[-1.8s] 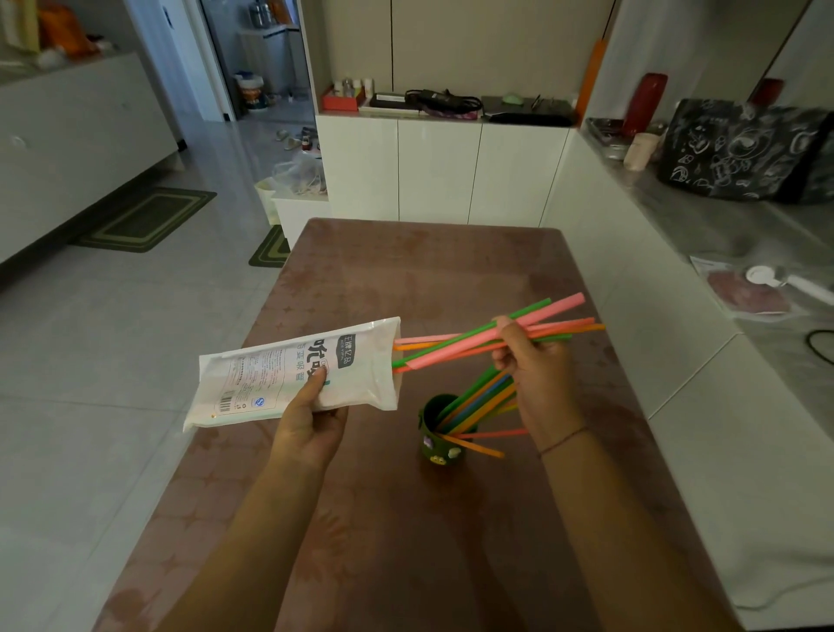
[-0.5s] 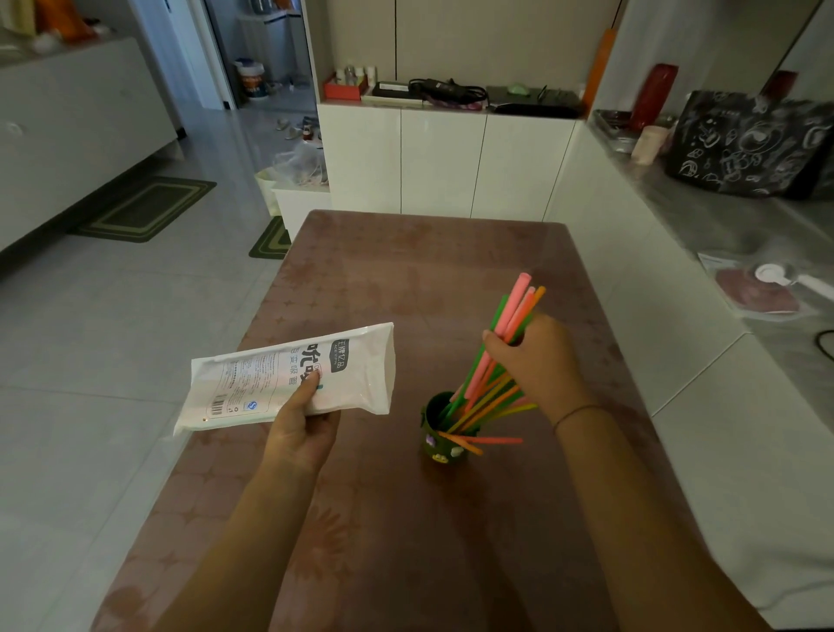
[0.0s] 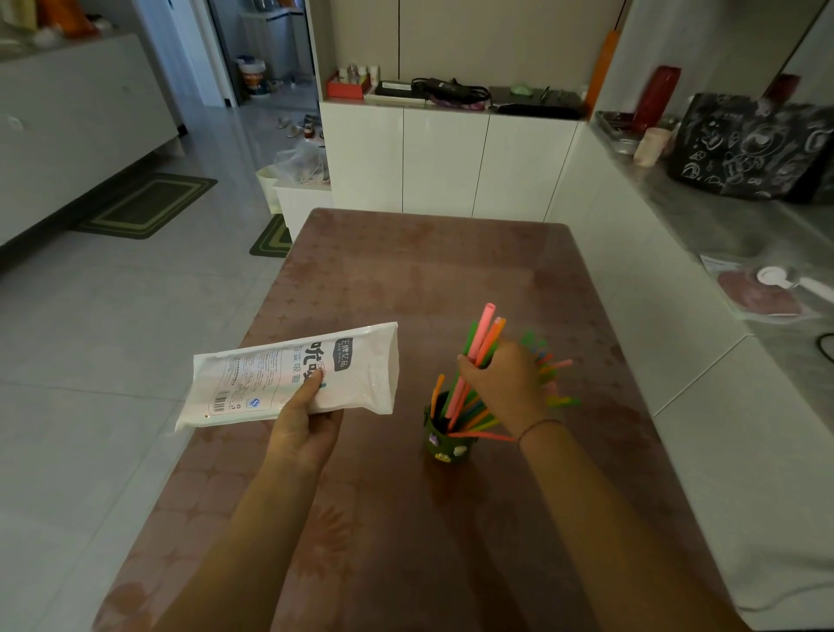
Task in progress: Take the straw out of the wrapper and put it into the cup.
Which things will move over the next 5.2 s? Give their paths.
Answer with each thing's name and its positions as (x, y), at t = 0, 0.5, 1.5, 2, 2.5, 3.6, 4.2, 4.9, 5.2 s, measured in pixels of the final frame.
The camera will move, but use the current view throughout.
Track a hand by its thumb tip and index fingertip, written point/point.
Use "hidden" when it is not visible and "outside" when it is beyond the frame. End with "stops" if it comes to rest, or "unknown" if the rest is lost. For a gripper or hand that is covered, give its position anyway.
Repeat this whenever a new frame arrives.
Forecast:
white plastic straw bag: (294, 377) (301, 373) (305, 371) (307, 368) (309, 367) (291, 248) (330, 328) (341, 345) (324, 348)
bunch of purple straws: hidden hidden hidden hidden hidden (485, 348) (473, 327) (480, 338) (486, 330)
bunch of pink and yellow straws: hidden hidden hidden hidden hidden hidden (443, 345) (447, 356) (429, 359)
left hand: (327, 370)/(310, 357) (333, 369)/(318, 356) (337, 369)/(319, 352) (340, 364)/(322, 349) (342, 364)/(326, 347) (389, 302)/(359, 269) (355, 323)/(343, 308) (359, 335)/(351, 323) (346, 341)/(333, 327)
right hand: (462, 354)/(482, 373) (485, 343)/(490, 342) (511, 334)/(508, 330) (487, 285)/(494, 273) (478, 314)/(469, 317) (445, 321)/(438, 321) (446, 329)/(440, 320) (465, 337)/(458, 335) (498, 321)/(495, 323)

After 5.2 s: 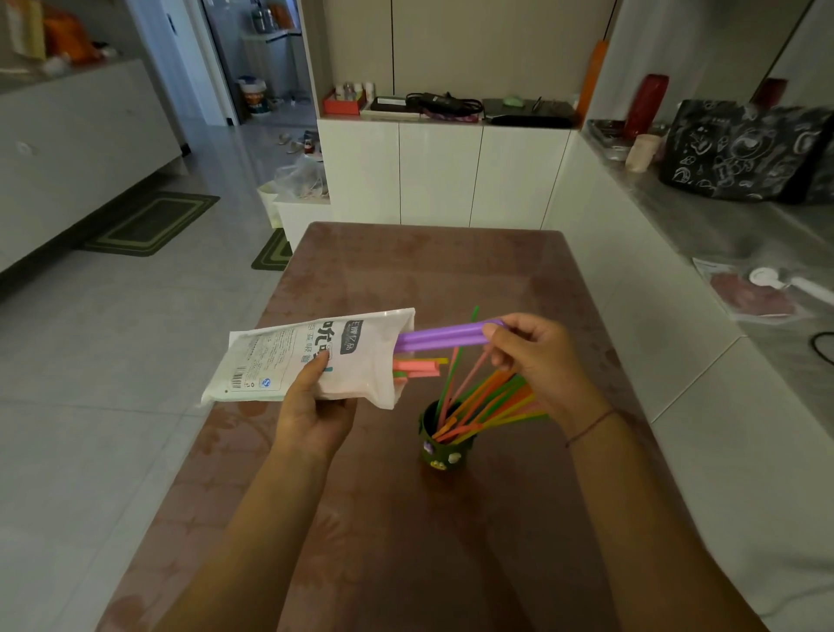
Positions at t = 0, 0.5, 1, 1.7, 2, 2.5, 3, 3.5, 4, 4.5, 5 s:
white plastic straw bag: (315, 358) (333, 361) (280, 376) (293, 376) (309, 360) (304, 331) (319, 348) (292, 358) (273, 380) (274, 377) (283, 378)
bunch of purple straws: (446, 336) (468, 337) (514, 337) (456, 370) stops
bunch of pink and yellow straws: (418, 367) (444, 381) (395, 378) (410, 384) (424, 376) (438, 345) (482, 334) (487, 329) (508, 343) (535, 339) (478, 362)
left hand: (336, 351)/(325, 338) (361, 356)/(345, 339) (313, 367)/(297, 357) (327, 368)/(312, 354) (339, 355)/(323, 336) (344, 327)/(324, 309) (357, 346)/(339, 330) (330, 354)/(313, 342) (316, 373)/(300, 363) (317, 369)/(301, 358) (324, 370)/(308, 360)
right hand: (483, 328)/(480, 330) (462, 327)/(457, 323) (555, 303)/(553, 308) (485, 337)/(483, 338) (485, 313)/(481, 306) (449, 334)/(446, 331) (467, 323)/(463, 322) (493, 318)/(489, 318) (535, 318)/(532, 317) (551, 317)/(549, 315) (469, 356)/(476, 355)

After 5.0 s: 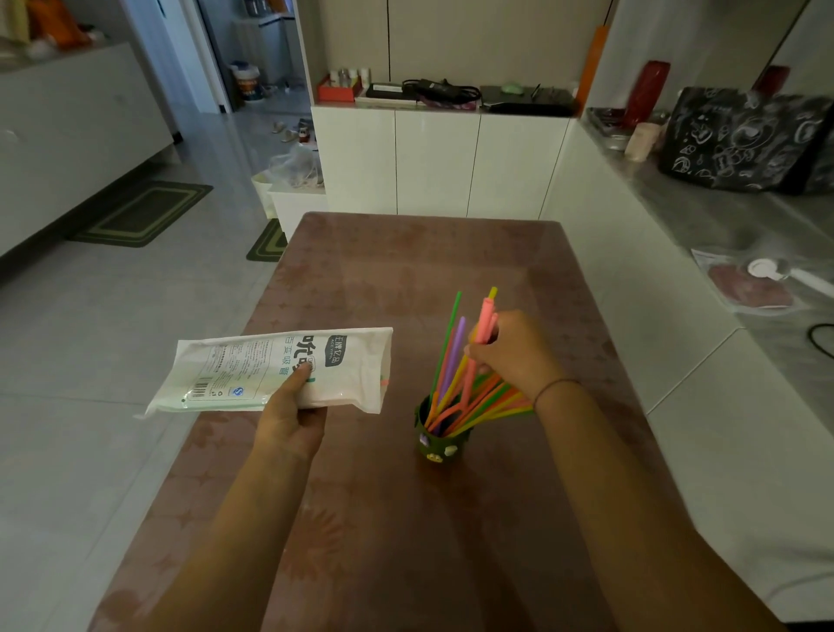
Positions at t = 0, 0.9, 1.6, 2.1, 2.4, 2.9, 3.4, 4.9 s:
white plastic straw bag: (276, 371) (279, 368) (281, 366) (297, 287) (293, 220) (279, 232) (285, 268) (323, 319)
bunch of pink and yellow straws: (474, 354) (468, 372) (469, 384) hidden hidden hidden hidden hidden
bunch of yellow, green and pink straws: hidden hidden hidden hidden hidden (454, 337) (461, 329) (491, 309)
left hand: (318, 364)/(302, 353) (322, 362)/(304, 350) (322, 360)/(305, 347) (331, 284)/(315, 262) (376, 257)/(358, 224) (315, 253)/(319, 242) (302, 268)/(320, 267) (353, 316)/(336, 305)
right hand: (466, 349)/(473, 348) (473, 330)/(479, 333) (484, 343)/(481, 346) (471, 283)/(464, 270) (469, 293)/(441, 288) (448, 308)/(438, 311) (476, 313)/(463, 313) (459, 300)/(446, 299)

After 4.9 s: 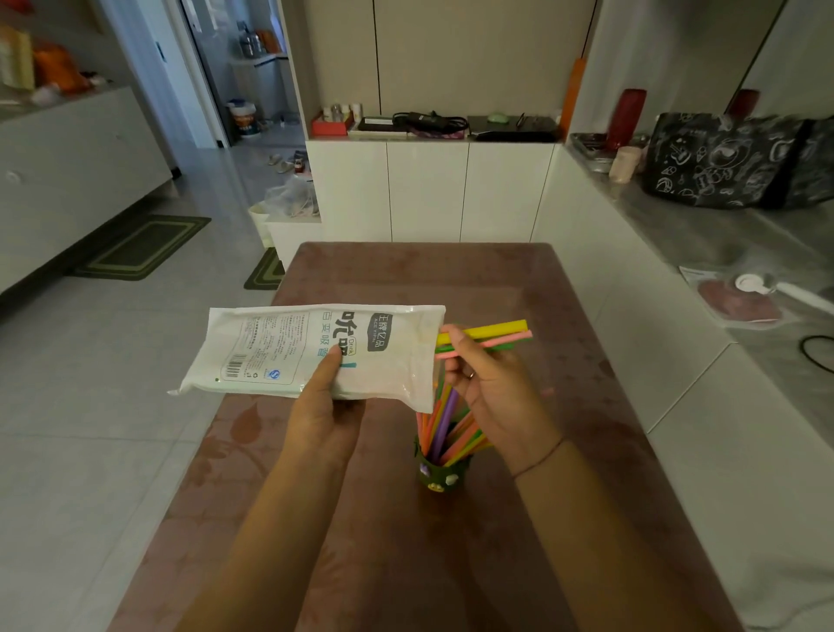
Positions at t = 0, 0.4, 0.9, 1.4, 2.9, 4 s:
white plastic straw bag: (319, 353) (271, 372) (252, 389) (257, 388) (272, 379) (275, 269)
bunch of yellow, green and pink straws: (483, 339) (484, 339) (540, 326) (474, 370) (468, 398) hidden
left hand: (349, 350)/(331, 339) (308, 363)/(291, 354) (289, 378)/(274, 374) (295, 378)/(279, 373) (304, 372)/(291, 363) (336, 299)/(322, 276)
right hand: (451, 331)/(439, 330) (499, 322)/(492, 324) (557, 303)/(551, 302) (470, 356)/(474, 358) (473, 363)/(474, 363) (444, 340)/(429, 345)

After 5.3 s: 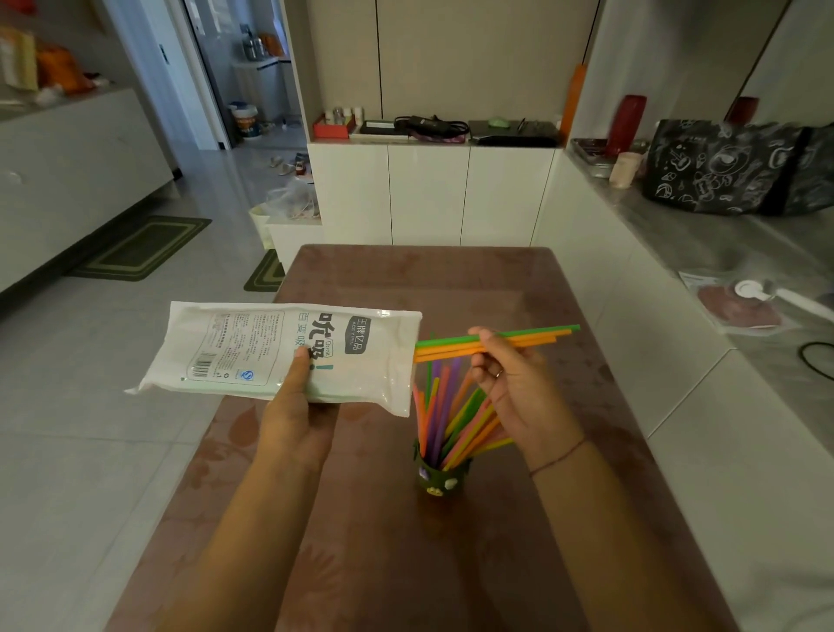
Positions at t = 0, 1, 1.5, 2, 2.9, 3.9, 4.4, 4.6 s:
white plastic straw bag: (287, 353) (250, 378) (247, 378) (255, 378) (273, 372) (306, 281) (320, 282) (323, 280)
bunch of orange and green straws: (493, 343) (556, 324) (492, 371) (481, 387) (470, 409) hidden hidden hidden
left hand: (315, 346)/(306, 337) (277, 369)/(268, 364) (272, 367)/(263, 364) (280, 369)/(270, 363) (293, 361)/(284, 354) (359, 322)/(364, 312) (344, 329)/(347, 318) (323, 330)/(348, 325)
right hand: (478, 332)/(469, 331) (539, 316)/(534, 316) (483, 357)/(480, 352) (486, 342)/(491, 344) (483, 343)/(482, 339) (445, 359)/(413, 355) (431, 367)/(407, 357) (435, 354)/(410, 352)

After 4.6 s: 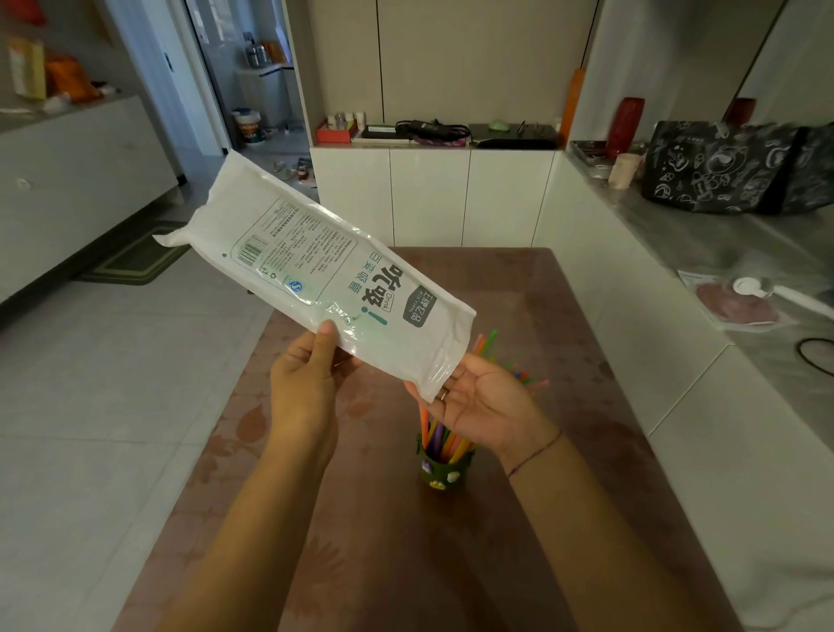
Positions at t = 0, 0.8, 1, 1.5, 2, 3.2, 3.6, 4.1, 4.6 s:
white plastic straw bag: (328, 276) (281, 275) (279, 271) (282, 267) (283, 303) (283, 287) (250, 255) (275, 254) (266, 278)
left hand: (329, 324)/(353, 319) (330, 307)/(329, 295) (325, 297)/(328, 288) (320, 300)/(323, 294) (303, 311)/(301, 304) (305, 303)/(308, 298) (261, 293)/(286, 298) (249, 282)/(303, 320) (342, 321)/(324, 298)
right hand: (436, 347)/(412, 345) (430, 350)/(409, 347) (461, 335)/(423, 331) (423, 335)/(404, 327) (450, 330)/(407, 331) (462, 325)/(417, 318) (455, 332)/(422, 324) (443, 328)/(414, 321) (407, 341)/(389, 337)

